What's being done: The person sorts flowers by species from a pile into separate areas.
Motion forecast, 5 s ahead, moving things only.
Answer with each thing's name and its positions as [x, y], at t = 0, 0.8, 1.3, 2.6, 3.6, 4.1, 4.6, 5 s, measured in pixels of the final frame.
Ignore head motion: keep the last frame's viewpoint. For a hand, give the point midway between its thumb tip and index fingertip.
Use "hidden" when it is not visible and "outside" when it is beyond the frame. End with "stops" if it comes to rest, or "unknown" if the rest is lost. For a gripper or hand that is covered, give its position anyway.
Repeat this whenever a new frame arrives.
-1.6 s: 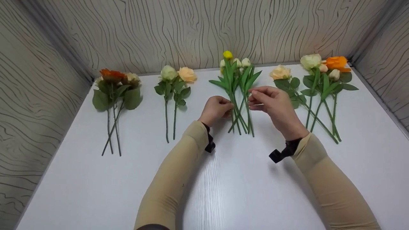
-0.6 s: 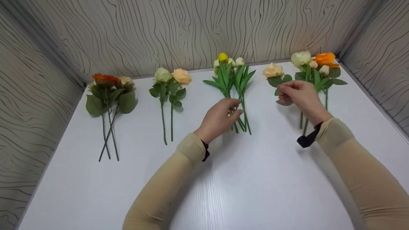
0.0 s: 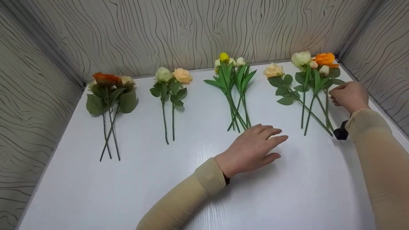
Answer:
orange rose: [327, 84] [338, 83] hidden [213, 71] [189, 73] [179, 88] [181, 92] [181, 92]
left hand: [287, 151] [286, 153] [277, 142] [223, 98] [197, 101] [184, 109] [183, 111] [181, 108]
right hand: [333, 99] [344, 107] unknown

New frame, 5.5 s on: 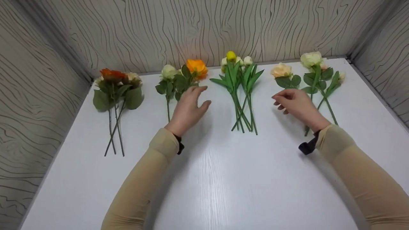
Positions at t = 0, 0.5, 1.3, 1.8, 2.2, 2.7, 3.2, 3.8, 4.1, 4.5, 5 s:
peach rose: [291, 86] [291, 86] [296, 95] [278, 69] [222, 66] [219, 73] [222, 71] [179, 78] [175, 88] stops
left hand: [214, 100] [281, 144] [285, 150] [265, 124] [236, 98] [236, 100] [235, 100] [188, 99] [181, 105] [181, 108] [189, 97]
right hand: [278, 104] [324, 113] [326, 127] [294, 111] [246, 119] [239, 125] [238, 127] [239, 123] [239, 124] [239, 124] [272, 110]

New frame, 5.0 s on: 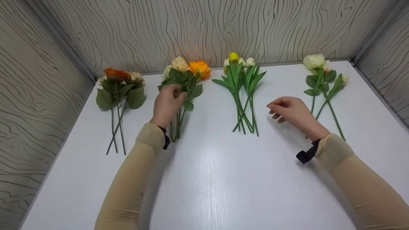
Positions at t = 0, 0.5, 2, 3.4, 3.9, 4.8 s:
pale pink tulip: [327, 100] [328, 99] [261, 79] [277, 88] [262, 96] [261, 98]
left hand: [191, 97] [267, 133] [261, 121] [266, 132] [257, 137] [276, 154]
right hand: [274, 112] [328, 116] [266, 98] [280, 97] [267, 107] [318, 106]

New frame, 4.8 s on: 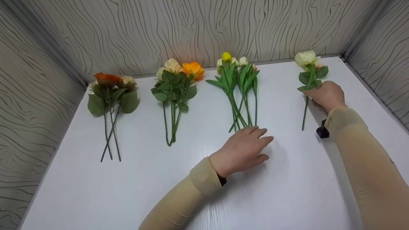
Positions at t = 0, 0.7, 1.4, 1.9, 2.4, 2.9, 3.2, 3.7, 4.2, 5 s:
pale pink tulip: [309, 91] [317, 86] [261, 73] [257, 75] [257, 78] [244, 92] stops
left hand: [273, 153] [269, 149] [253, 123] [253, 127] [244, 112] [233, 104] [235, 106] [256, 122] [285, 159] [281, 155]
right hand: [311, 103] [318, 96] [262, 94] [258, 97] [260, 95] [251, 100] [252, 100] [292, 92] [324, 96] [325, 98]

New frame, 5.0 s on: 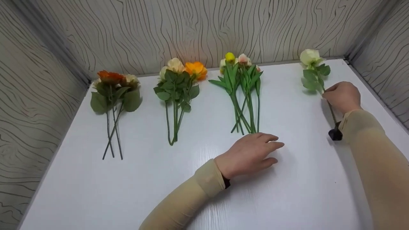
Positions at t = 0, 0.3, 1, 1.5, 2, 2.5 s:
cream white rose: [320, 86] [309, 68] [239, 66] [239, 73] [237, 75] [189, 88]
left hand: [283, 157] [274, 140] [249, 132] [246, 128] [240, 127] [198, 119]
right hand: [328, 100] [309, 87] [245, 98] stops

